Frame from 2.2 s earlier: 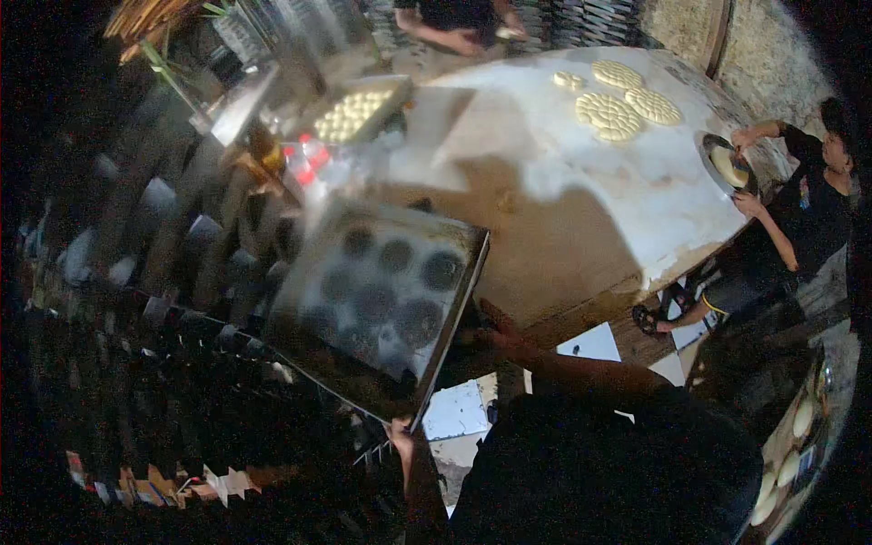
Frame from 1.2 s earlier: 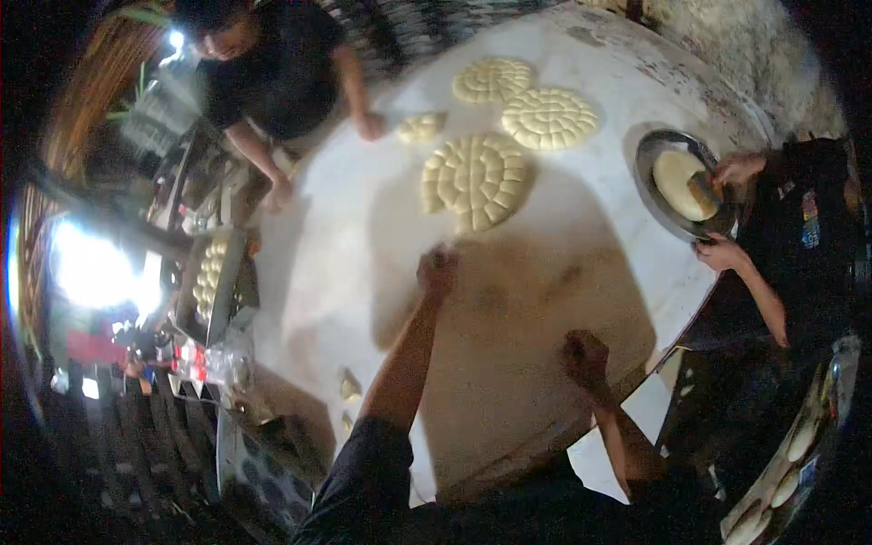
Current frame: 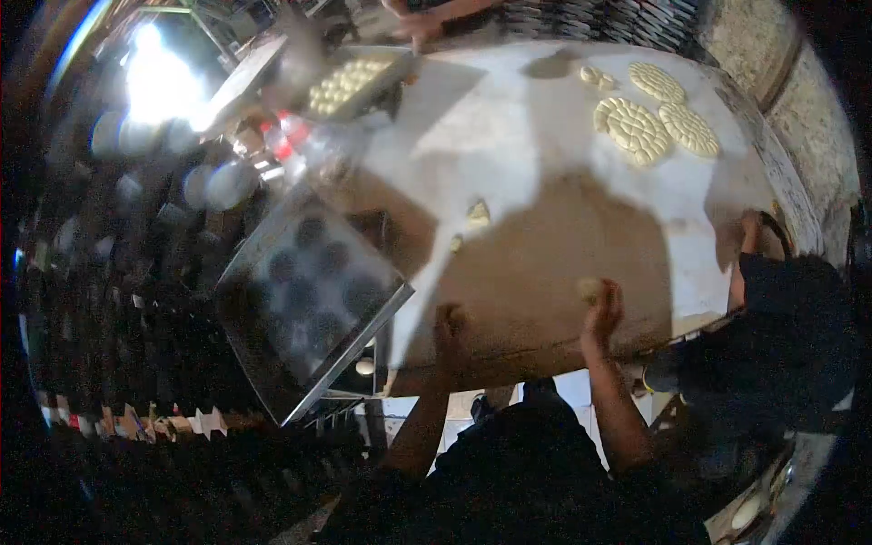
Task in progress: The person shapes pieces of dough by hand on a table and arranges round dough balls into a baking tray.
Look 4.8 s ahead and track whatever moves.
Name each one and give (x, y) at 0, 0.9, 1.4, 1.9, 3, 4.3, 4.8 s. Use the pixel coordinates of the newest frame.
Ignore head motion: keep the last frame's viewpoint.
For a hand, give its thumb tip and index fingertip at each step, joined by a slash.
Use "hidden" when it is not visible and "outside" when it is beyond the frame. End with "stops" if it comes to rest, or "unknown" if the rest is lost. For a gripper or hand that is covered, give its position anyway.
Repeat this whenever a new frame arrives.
pale dough ball: (454, 316) (479, 266) (470, 267) (275, 377) hidden (293, 396) (293, 396)
pale dough ball: (589, 289) (583, 270) (589, 247) (427, 294) hidden (306, 378) (306, 378)
pale dough ball: hidden hidden hidden hidden hidden (439, 322) (446, 262)
pale dough ball: hidden hidden hidden hidden hidden (608, 310) (604, 293)
left hand: (469, 312)/(465, 304) (478, 270)/(471, 263) (479, 270)/(477, 266) (290, 382)/(284, 368) (598, 128)/(586, 123) (446, 310)/(437, 303) (458, 251)/(452, 243)
right hand: (602, 281)/(598, 282) (580, 262)/(582, 250) (575, 242)/(579, 236) (397, 297)/(399, 289) (657, 264)/(663, 265) (602, 292)/(611, 289) (589, 289)/(591, 278)

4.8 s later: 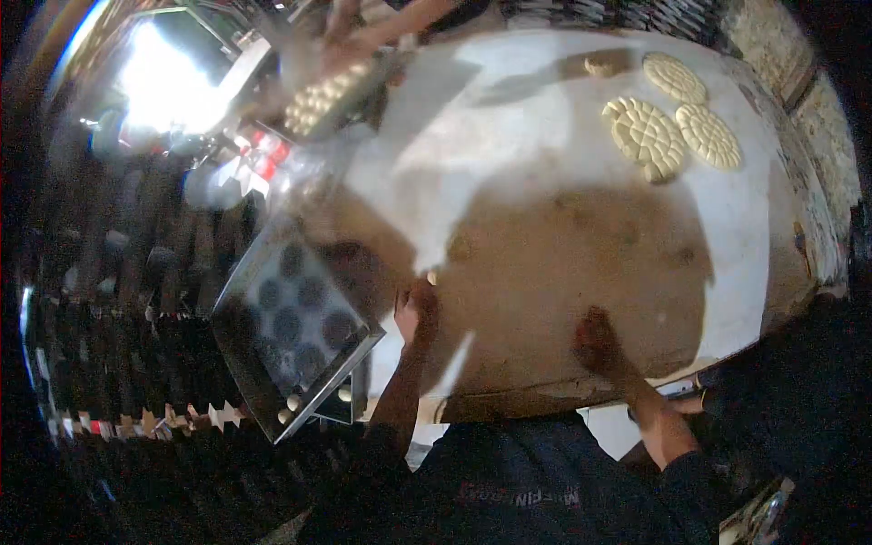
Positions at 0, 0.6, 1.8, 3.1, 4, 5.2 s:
pale dough ball: (420, 300) (440, 389) (481, 353) (302, 382) stops
pale dough ball: (590, 331) (483, 373) (552, 345) (468, 340) (317, 370) (317, 370)
small dough scrap: (432, 278) (459, 372) hidden hidden hidden hidden
left hand: (433, 288)/(425, 280) (452, 381)/(447, 362) (487, 357)/(486, 342) (310, 386)/(304, 368) (504, 357)/(500, 338) (408, 496)/(415, 488)
right hand: (574, 326)/(578, 313) (465, 387)/(468, 373) (539, 349)/(545, 337) (449, 342)/(452, 337) (658, 208)/(660, 215) (568, 324)/(589, 310)

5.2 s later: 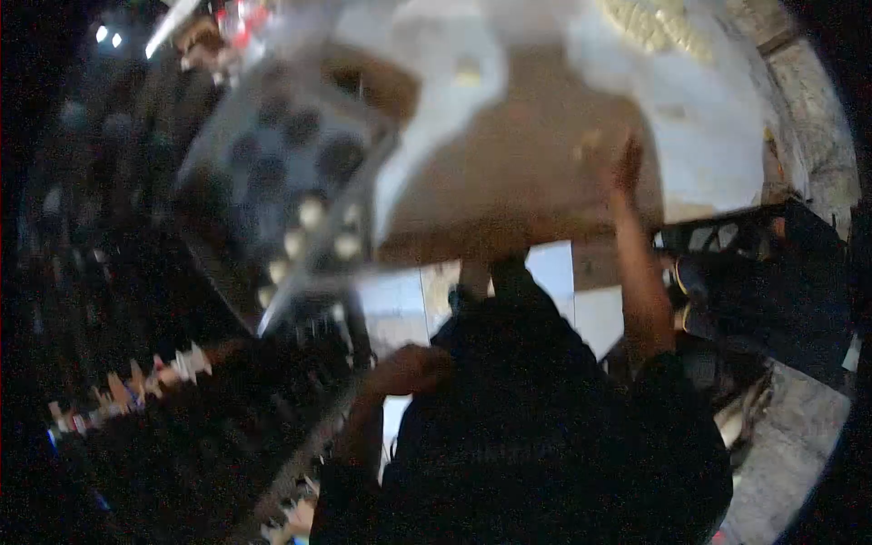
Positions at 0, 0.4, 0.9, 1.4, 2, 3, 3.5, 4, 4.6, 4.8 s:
pale dough ball: hidden hidden hidden hidden hidden (436, 200) (429, 173) (425, 146) (313, 169) (319, 174)
pale dough ball: hidden hidden hidden hidden hidden (600, 186) (584, 164) (572, 121) (490, 121) (351, 138)
left hand: (444, 370)/(448, 360) (446, 369)/(440, 367) (467, 308)/(463, 320) (440, 298)/(440, 298) (449, 335)/(445, 330) (464, 195)/(454, 177) (463, 171)/(456, 165) (433, 137)/(433, 134) (323, 176)/(314, 158) (336, 189)/(327, 160)
right hand: (595, 141)/(613, 129) (534, 317)/(546, 307) (550, 288)/(559, 295) (505, 279)/(501, 269) (523, 256)/(527, 254) (594, 169)/(591, 158) (572, 158)/(572, 147) (554, 109)/(561, 104) (462, 110)/(464, 108) (323, 144)/(320, 129)

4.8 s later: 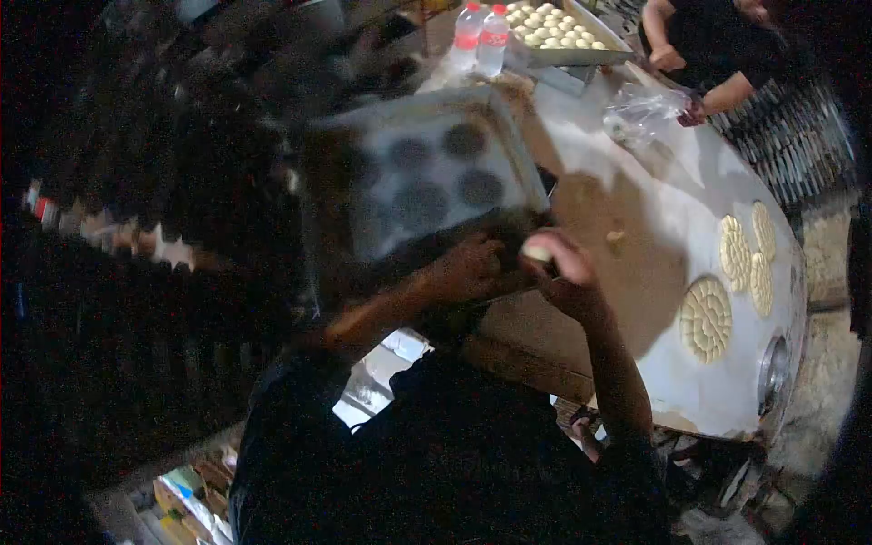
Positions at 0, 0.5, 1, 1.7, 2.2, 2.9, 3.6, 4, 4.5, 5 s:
pale dough ball: hidden hidden hidden (720, 251) (648, 301) (542, 329) (592, 279) (547, 283) (560, 339) (479, 228)
pale dough ball: hidden hidden hidden hidden hidden (636, 374) (639, 316) (648, 321) (641, 355) (510, 225)
left hand: (489, 276)/(497, 244) (488, 325)/(489, 294) (654, 323)/(655, 309) (727, 246)/(717, 233) (652, 298)/(651, 292) (556, 339)/(551, 323) (594, 290)/(591, 284) (562, 291)/(563, 280) (551, 338)/(558, 318) (464, 239)/(484, 206)
right hand: (536, 259)/(540, 242) (627, 333)/(631, 333) (689, 379)/(688, 380) (696, 380)/(693, 384) (676, 358)/(670, 362) (649, 365)/(648, 359) (641, 313)/(646, 305) (646, 313)/(651, 310) (641, 339)/(638, 341) (519, 231)/(519, 213)

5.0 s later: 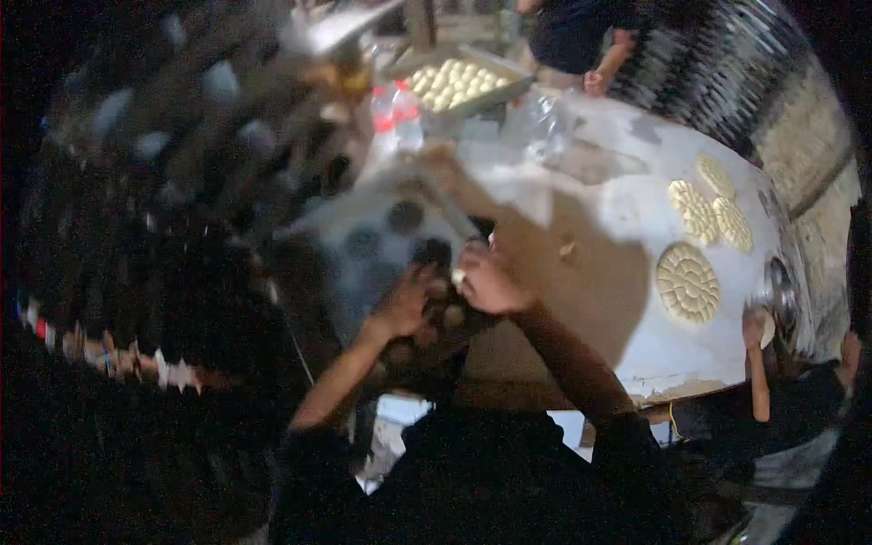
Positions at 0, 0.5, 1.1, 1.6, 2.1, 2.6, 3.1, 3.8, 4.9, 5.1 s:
pale dough ball: hidden hidden (660, 194) (626, 212) (582, 340) (514, 361) (524, 372) (513, 309) (358, 349) (337, 366)
pale dough ball: hidden hidden hidden hidden (605, 347) (639, 367) (615, 367) (626, 294) (410, 340) (357, 347)
left hand: (427, 302)/(434, 267) (600, 342)/(599, 329) (671, 191)/(666, 180) (641, 194)/(633, 190) (596, 333)/(599, 328) (541, 356)/(530, 343) (558, 356)/(552, 350) (539, 291)/(534, 289) (367, 358)/(350, 323) (586, 348)/(585, 326)
right hand: (466, 278)/(461, 264) (634, 293)/(635, 300) (669, 362)/(663, 365) (674, 351)/(667, 354) (613, 335)/(616, 332) (643, 339)/(644, 338) (611, 364)/(610, 348) (619, 285)/(623, 278) (438, 333)/(437, 323) (625, 306)/(628, 307)

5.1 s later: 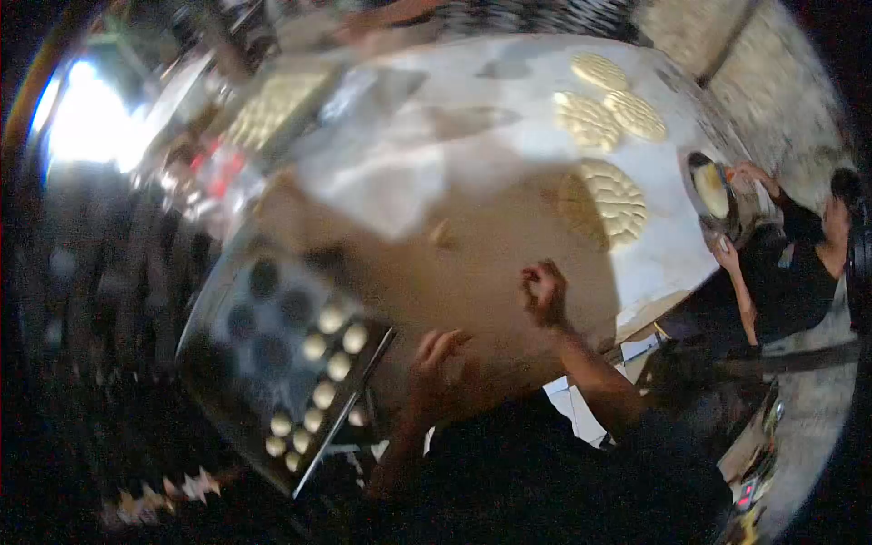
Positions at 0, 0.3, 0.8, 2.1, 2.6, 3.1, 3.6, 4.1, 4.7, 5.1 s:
pale dough ball: hidden hidden (550, 127) (416, 340) (427, 349) (419, 343) (461, 375) (294, 397) stops
pale dough ball: hidden hidden hidden (577, 306) (557, 288) (547, 259) (574, 269) (309, 368) (315, 376) (315, 376)
clear plastic bag: (352, 98) (352, 98) (352, 98) (352, 98) (352, 98) (352, 98) (352, 98) (352, 98) (344, 122) (274, 129)
left hand: (475, 355)/(465, 331) (544, 212)/(538, 198) (564, 119)/(547, 114) (445, 339)/(434, 332) (452, 317)/(449, 309) (436, 322)/(428, 313) (450, 382)/(447, 361) (288, 414)/(266, 389) (252, 437)/(225, 434) (248, 436)/(228, 432)
right hand: (520, 273)/(526, 270) (630, 257)/(628, 262) (625, 238)/(628, 243) (563, 296)/(566, 280) (547, 284)/(545, 275) (535, 250)/(535, 247) (547, 273)/(549, 273) (296, 380)/(279, 368) (339, 100)/(356, 93) (263, 105)/(269, 106)

